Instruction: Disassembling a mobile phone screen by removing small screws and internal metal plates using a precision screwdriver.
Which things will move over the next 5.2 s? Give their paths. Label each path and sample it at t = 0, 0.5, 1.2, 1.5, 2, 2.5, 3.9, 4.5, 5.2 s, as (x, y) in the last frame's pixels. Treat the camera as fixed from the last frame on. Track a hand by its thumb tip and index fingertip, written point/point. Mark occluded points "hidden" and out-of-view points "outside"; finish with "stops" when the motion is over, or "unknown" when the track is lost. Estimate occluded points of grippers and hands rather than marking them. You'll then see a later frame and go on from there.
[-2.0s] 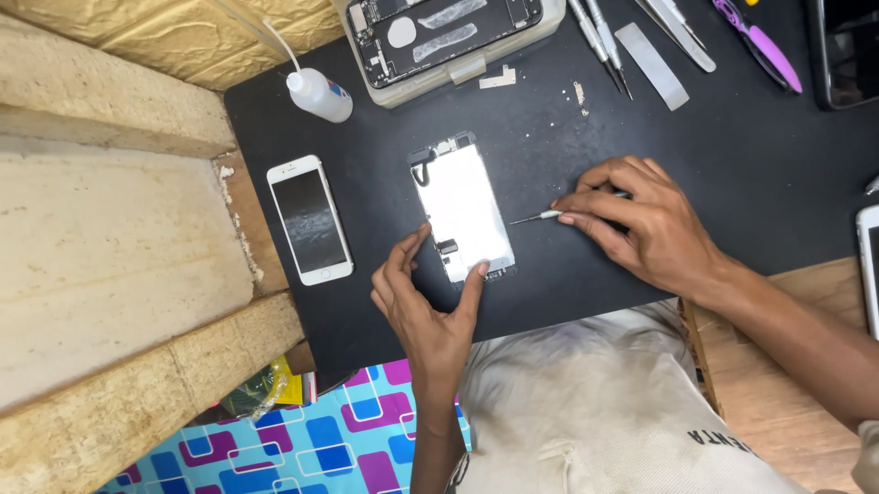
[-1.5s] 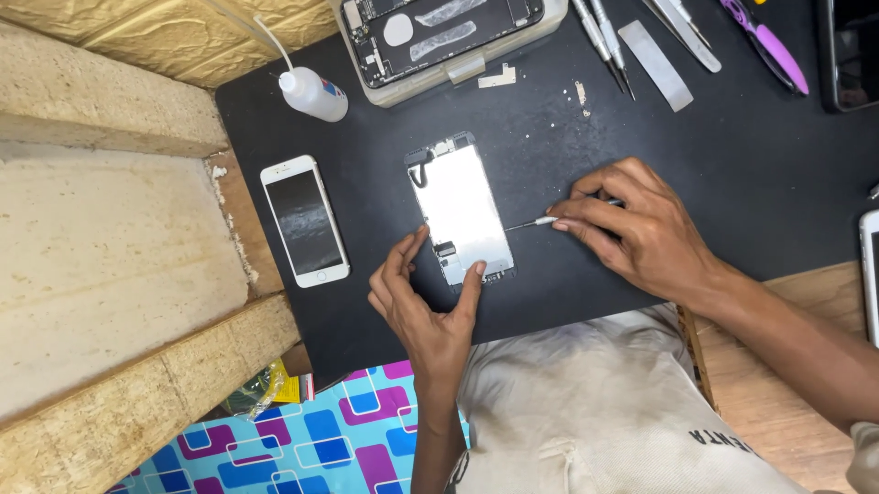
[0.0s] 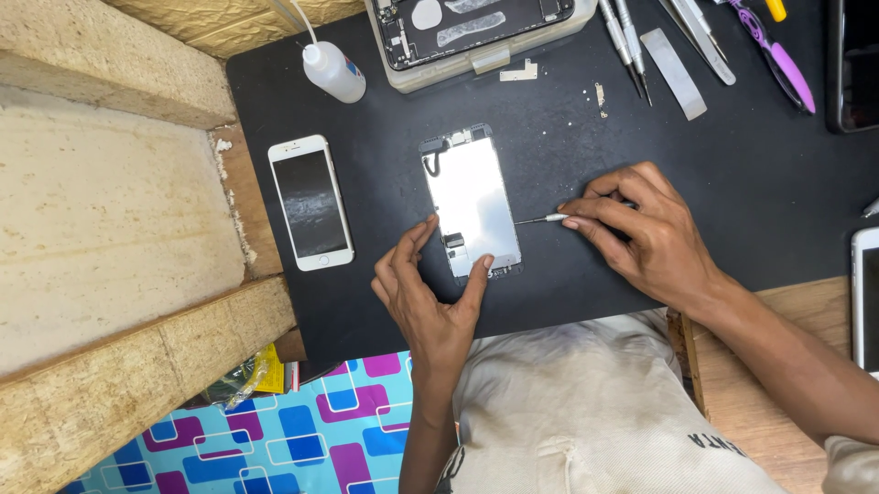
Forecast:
silver screwdriver with blue cap: (556, 217) (557, 219) (560, 218) (565, 215) (564, 215) (564, 217) (558, 132) (565, 161) (572, 193)
right hand: (571, 225)/(563, 210) (570, 228)/(563, 211) (562, 218)/(563, 207) (561, 220)/(561, 202) (561, 218)/(562, 202) (560, 218)/(560, 204) (613, 161)/(573, 128) (603, 167)/(564, 120) (589, 203)/(581, 186)

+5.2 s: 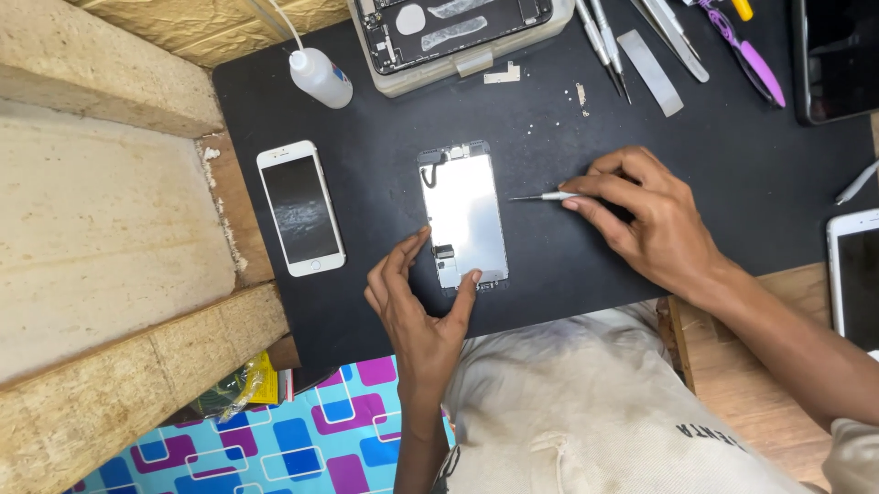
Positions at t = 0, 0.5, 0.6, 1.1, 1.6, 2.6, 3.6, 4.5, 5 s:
silver screwdriver with blue cap: (556, 196) (549, 195) (549, 195) (549, 197) (547, 196) (550, 196) (548, 197) (549, 130) (579, 140)
right hand: (574, 206)/(566, 189) (562, 207)/(556, 191) (562, 207)/(556, 191) (560, 208)/(554, 193) (556, 207)/(546, 190) (556, 206)/(555, 190) (557, 206)/(551, 190) (616, 167)/(564, 131) (613, 168)/(560, 124)

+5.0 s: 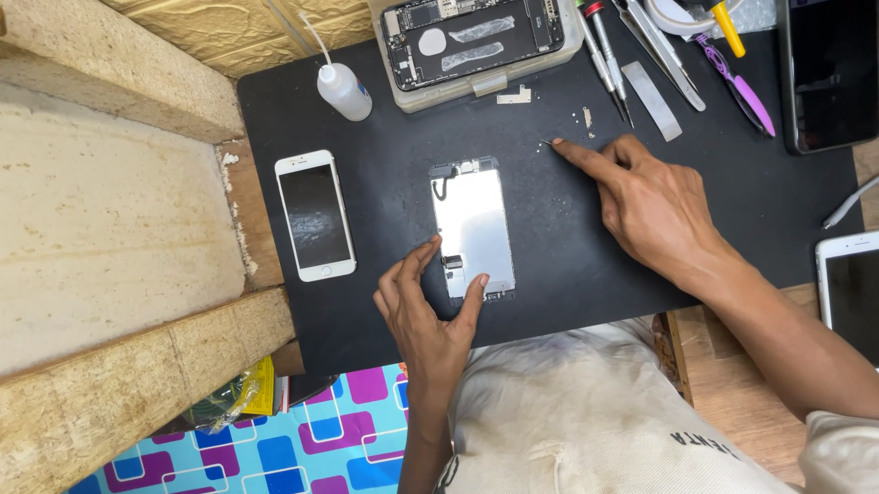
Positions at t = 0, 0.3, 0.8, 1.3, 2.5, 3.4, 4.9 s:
phone screen assembly with silver backplate: (471, 231) (470, 230) (470, 229) (469, 232) (470, 227) (473, 228) (517, 257)
silver screwdriver with blue cap: (582, 156) (599, 162) (575, 201) (550, 240) outside hidden (631, 60)
silver screwdriver with red cap: (610, 59) (610, 59) (610, 59) (610, 59) (610, 59) (617, 12) (552, 175)
left hand: (488, 279)/(430, 243) (487, 279)/(428, 242) (487, 277)/(427, 242) (485, 274)/(429, 244) (474, 279)/(428, 245) (478, 281)/(430, 245) (525, 307)/(482, 265)
right hand: (613, 183)/(565, 140) (590, 178)/(553, 133) (599, 190)/(567, 143) (544, 249)/(532, 222) (633, 40)/(639, 13) (618, 34)/(630, 40) (538, 184)/(584, 142)

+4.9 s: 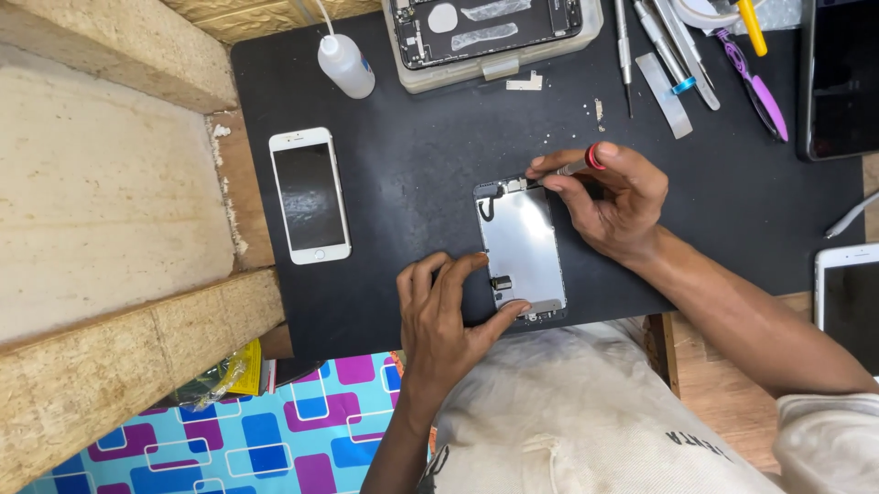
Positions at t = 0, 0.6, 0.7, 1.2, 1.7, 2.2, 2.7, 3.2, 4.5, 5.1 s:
silver screwdriver with red cap: (570, 167) (550, 176) (551, 176) (552, 173) (559, 162) (559, 169) (580, 157) (633, 113) (592, 113) (556, 169)
right hand: (548, 177)/(602, 135) (534, 182)/(565, 154) (539, 181)/(569, 155) (537, 181)/(566, 151) (546, 176)/(584, 126) (548, 182)/(588, 129) (554, 171)/(632, 106) (586, 136)/(605, 112) (552, 138)/(585, 58) (535, 177)/(570, 128)

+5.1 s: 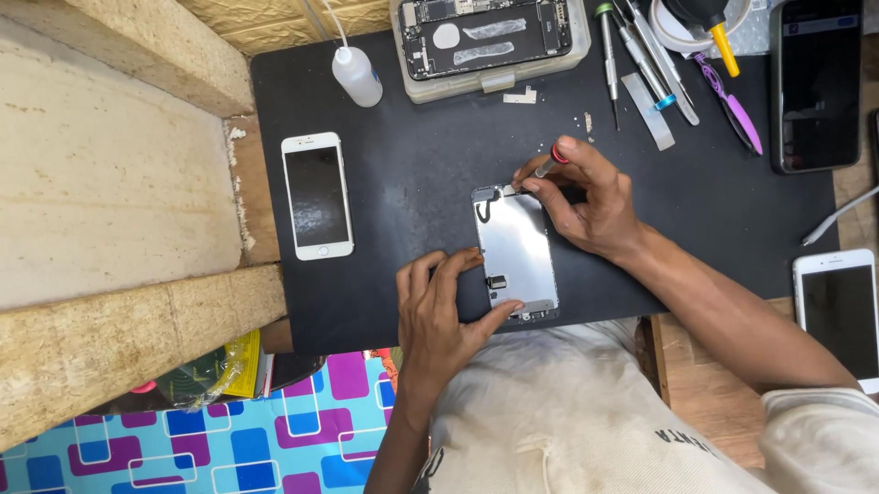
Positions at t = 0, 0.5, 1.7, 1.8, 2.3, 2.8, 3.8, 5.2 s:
silver screwdriver with red cap: (545, 166) (532, 184) (540, 168) (541, 172) (558, 160) (607, 107) (549, 120) (530, 172)
left hand: (519, 302)/(475, 251) (520, 301)/(478, 251) (483, 164)/(490, 142) (476, 143)/(484, 124) (480, 150)/(487, 129) (479, 153)/(487, 123) (468, 148)/(486, 119) (473, 150)/(487, 118)
right hand: (527, 178)/(558, 130) (520, 191)/(532, 159) (536, 180)/(556, 140) (525, 183)/(555, 145) (537, 179)/(583, 116) (568, 118)/(577, 105) (526, 132)/(526, 126) (515, 184)/(539, 138)

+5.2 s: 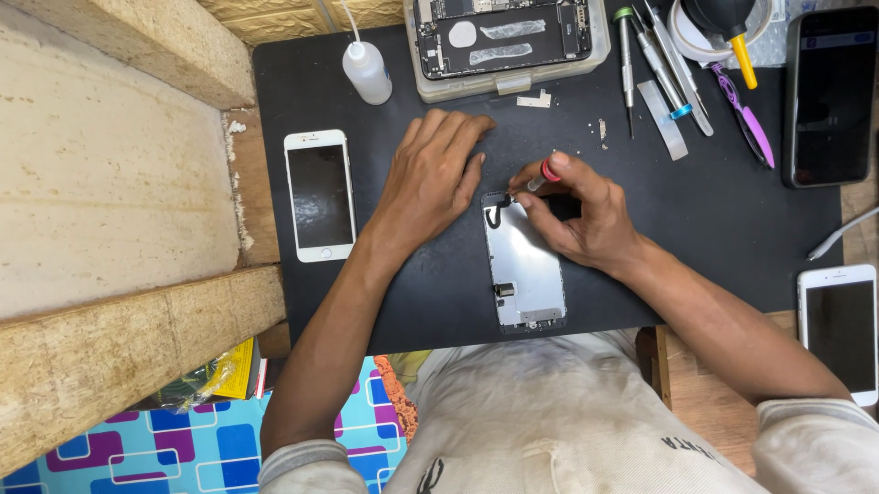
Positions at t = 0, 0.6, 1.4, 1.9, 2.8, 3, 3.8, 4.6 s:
silver screwdriver with red cap: (537, 181) (538, 177) (541, 181) (542, 184) (549, 130) (536, 145) (560, 125) (560, 100)
left hand: (477, 155)/(494, 123) (476, 154)/(494, 122) (476, 154)/(494, 122) (476, 154)/(493, 125) (468, 149)/(490, 123) (463, 149)/(491, 121) (454, 157)/(489, 120) (456, 158)/(491, 120)
right hand: (519, 193)/(549, 148) (525, 195)/(550, 149) (533, 195)/(562, 151) (530, 198)/(564, 151) (523, 143)/(527, 129) (516, 149)/(514, 142) (536, 139)/(537, 122) (538, 120)/(542, 94)

